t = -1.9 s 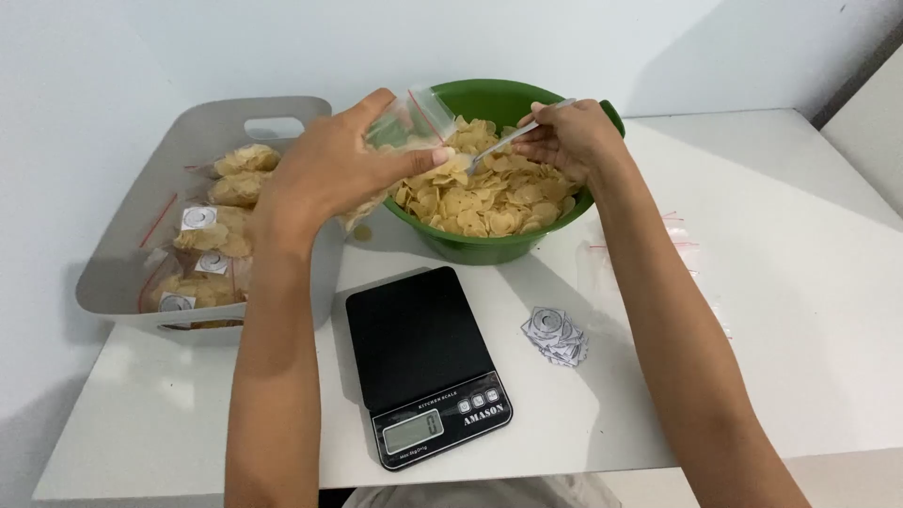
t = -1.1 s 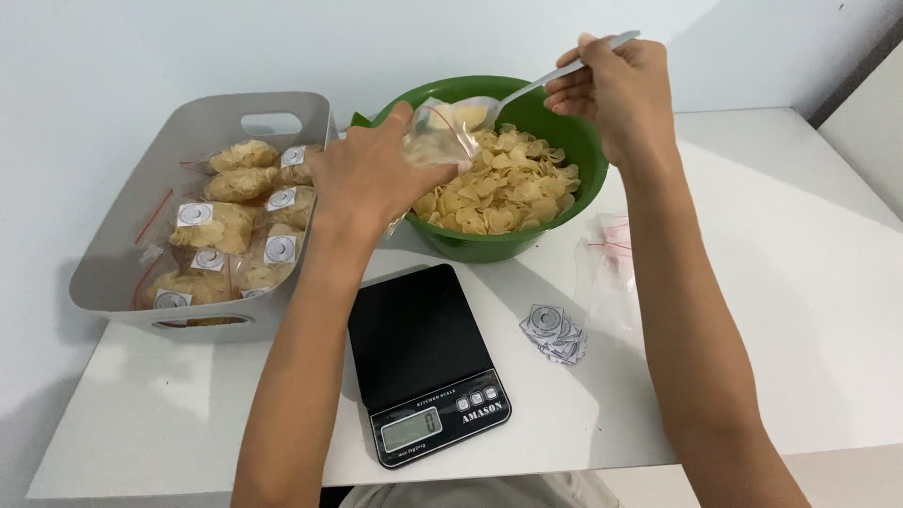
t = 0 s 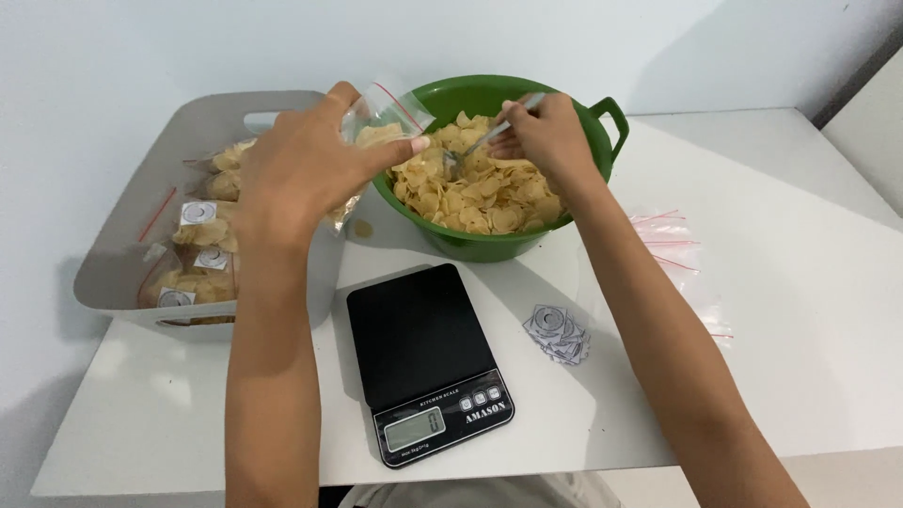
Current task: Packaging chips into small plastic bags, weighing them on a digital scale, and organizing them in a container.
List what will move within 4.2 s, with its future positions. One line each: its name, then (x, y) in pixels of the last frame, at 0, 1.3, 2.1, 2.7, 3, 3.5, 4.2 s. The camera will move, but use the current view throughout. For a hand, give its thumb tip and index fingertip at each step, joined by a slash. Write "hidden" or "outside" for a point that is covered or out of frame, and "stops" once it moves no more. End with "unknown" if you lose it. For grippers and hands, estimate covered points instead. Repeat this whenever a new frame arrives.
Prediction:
clear zip bag of chips: (375, 138) (430, 150) (379, 140) (380, 141) (382, 143) (383, 142) (416, 147)
metal spoon: (491, 135) (525, 89) (485, 118) (483, 136) (486, 143) (481, 143) (551, 72)
left hand: (421, 140)/(360, 114) (463, 166)/(403, 133) (422, 145)/(360, 122) (421, 146)/(359, 125) (427, 151)/(360, 123) (428, 151)/(360, 126) (457, 162)/(388, 125)
right hand: (506, 103)/(492, 126) (548, 43)/(529, 75) (499, 87)/(492, 108) (503, 102)/(489, 128) (506, 120)/(493, 134) (507, 120)/(494, 130) (591, 36)/(570, 62)

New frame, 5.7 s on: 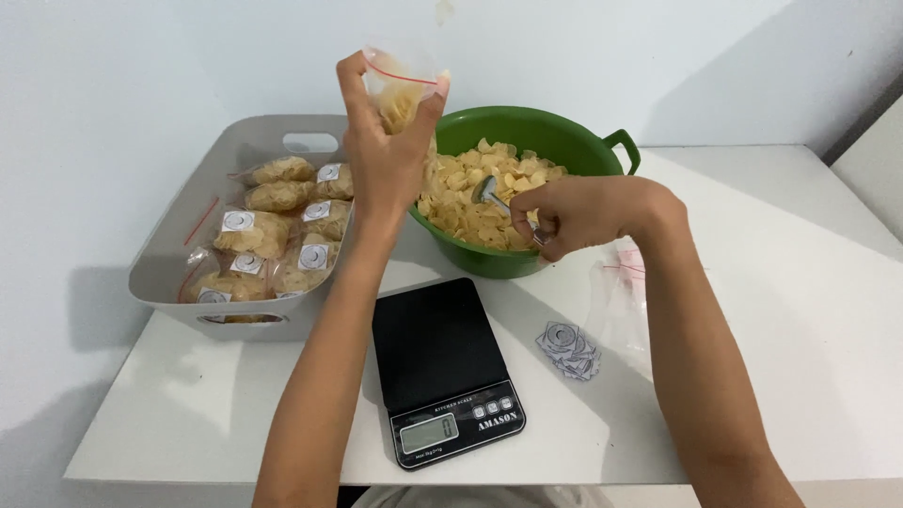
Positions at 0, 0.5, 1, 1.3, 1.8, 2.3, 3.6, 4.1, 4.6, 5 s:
clear zip bag of chips: (404, 113) (427, 113) (393, 234) (419, 308) (433, 347) (431, 343) (438, 341) (434, 336) (476, 245) (474, 160)
metal spoon: (509, 212) (518, 221) (488, 232) stops
left hand: (442, 90)/(386, 71) (465, 94)/(395, 79) (434, 232)/(362, 204) (433, 311)/(406, 288) (426, 325)/(395, 320) (370, 298)/(363, 312) (424, 281)/(418, 291) (442, 303)/(436, 307) (434, 197)/(440, 202) (516, 215)/(446, 49)
right hand: (556, 250)/(541, 246) (545, 263)/(571, 226) (419, 267)/(427, 247) (444, 302)/(444, 303) (453, 325)/(453, 319) (507, 301)/(504, 285) (526, 281)/(524, 266) (542, 243)/(500, 227) (505, 216)/(499, 222) (499, 112)/(518, 141)

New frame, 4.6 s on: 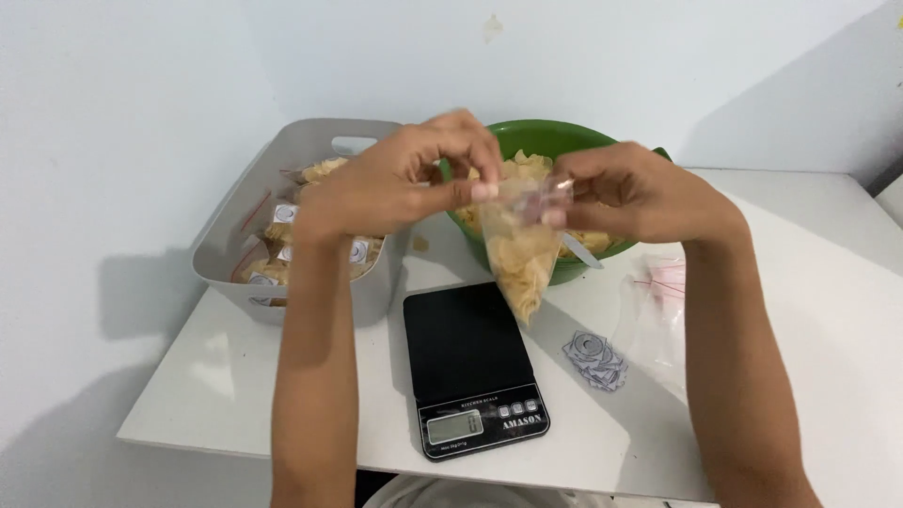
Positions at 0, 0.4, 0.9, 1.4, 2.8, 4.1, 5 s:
clear zip bag of chips: (522, 240) (525, 162) (472, 153) (465, 157) (476, 167) (516, 160) (458, 137)
metal spoon: (567, 240) (567, 240) (558, 226) (553, 167) (577, 170) (621, 103) (568, 203)
left hand: (491, 191)/(494, 197) (560, 215)/(506, 61) (480, 189)/(481, 128) (467, 192)/(471, 117) (487, 214)/(473, 132) (525, 195)/(481, 131) (471, 159)/(428, 96)
right hand: (550, 216)/(543, 222) (552, 119)/(567, 147) (549, 229)/(588, 230) (569, 144)/(561, 153) (614, 143)/(599, 156) (672, 70)/(647, 97) (592, 240)/(575, 215)

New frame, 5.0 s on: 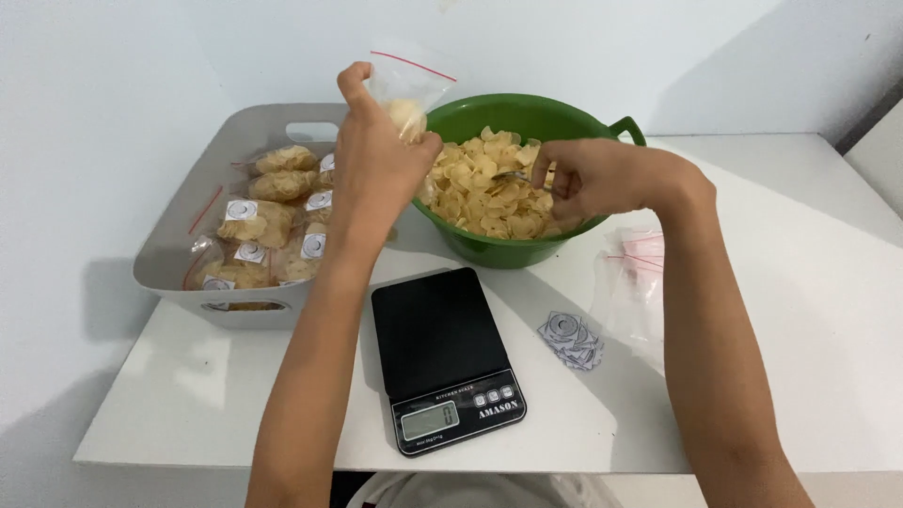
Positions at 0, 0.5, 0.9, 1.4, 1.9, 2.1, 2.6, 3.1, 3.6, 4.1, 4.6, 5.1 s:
clear zip bag of chips: (408, 117) (409, 117) (445, 145) (413, 241) (428, 318) (433, 327) (431, 328) (430, 328) (430, 328) (435, 327) (435, 324) (432, 297)
metal spoon: (533, 182) (529, 206) stops
left hand: (425, 141)/(372, 73) (430, 142)/(372, 71) (467, 187)/(401, 93) (461, 296)/(386, 225) (417, 303)/(404, 304) (422, 303)/(412, 319) (389, 290)/(371, 288) (373, 282)/(376, 279) (405, 264)/(408, 250) (417, 263)/(414, 259) (416, 272)/(419, 269) (419, 239)/(427, 230)
right hand: (560, 219)/(542, 194) (525, 238)/(535, 200) (488, 92)/(489, 113) (444, 218)/(442, 215) (439, 291)/(440, 287) (440, 298)/(443, 296) (444, 284)/(455, 272) (473, 235)/(478, 230) (455, 233)/(459, 230) (445, 227)/(466, 242) (478, 218)/(472, 209) (470, 258)/(462, 265)

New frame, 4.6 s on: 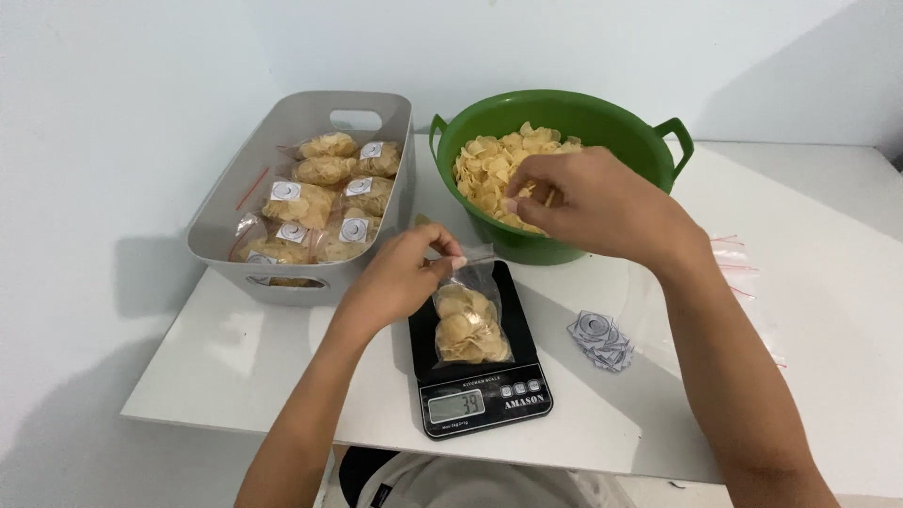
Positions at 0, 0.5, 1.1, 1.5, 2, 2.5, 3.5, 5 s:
clear zip bag of chips: (470, 310) (476, 280) (506, 208) (464, 196) (454, 201) (450, 195) (448, 198) (507, 151)
metal spoon: (571, 204) (571, 204) (571, 204) (571, 204) (568, 181) (579, 132) (562, 146) (629, 83)
left hand: (455, 258)/(456, 257) (466, 223)/(475, 214) (525, 233)/(479, 151) (479, 229)/(452, 186) (488, 179)/(459, 164) (462, 175)/(446, 146) (488, 184)/(448, 150) (537, 165)/(478, 135)
right hand: (524, 208)/(516, 199) (514, 246)/(505, 252) (509, 193)/(560, 205) (529, 178)/(523, 145) (579, 226)/(598, 214) (596, 107)/(586, 119) (585, 123)/(568, 135) (676, 45)/(645, 72)

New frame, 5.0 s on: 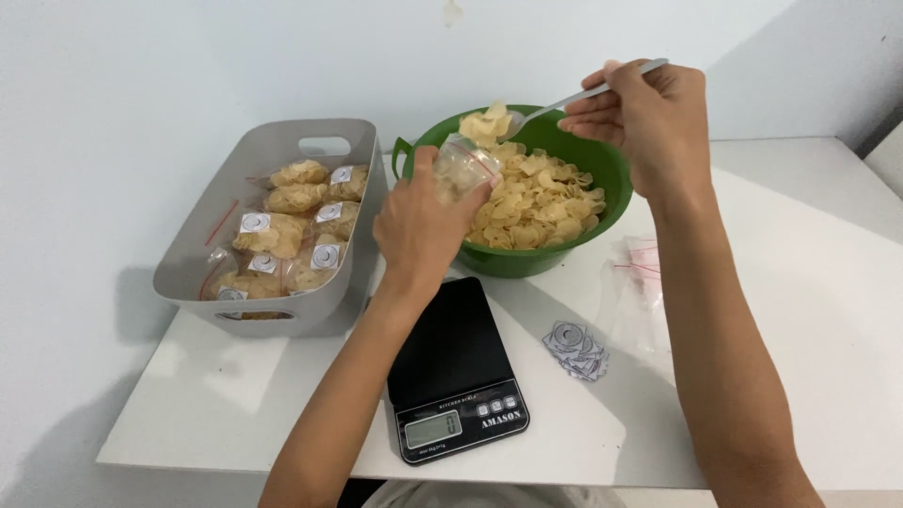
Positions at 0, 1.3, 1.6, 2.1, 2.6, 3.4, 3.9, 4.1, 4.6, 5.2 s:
clear zip bag of chips: (460, 172) (387, 200) (395, 200) (427, 248) (426, 309) (437, 338) stops
metal spoon: (571, 99) (533, 214) (530, 221) stops
left hand: (493, 183)/(434, 158) (399, 173)/(375, 147) (416, 179)/(373, 147) (409, 233)/(409, 220) (413, 288)/(397, 293) (411, 312)/(395, 314) (402, 298)/(380, 303) (401, 292)/(382, 299) (413, 286)/(388, 292) (432, 265)/(433, 275)
right hand: (610, 62)/(583, 89) (549, 279)/(533, 240) (526, 238)/(518, 203) (428, 249)/(449, 255) (442, 290)/(444, 266) (450, 309)/(442, 266) (472, 255)/(446, 243) (525, 164)/(517, 167) (556, 155)/(544, 169) (552, 158)/(547, 170)

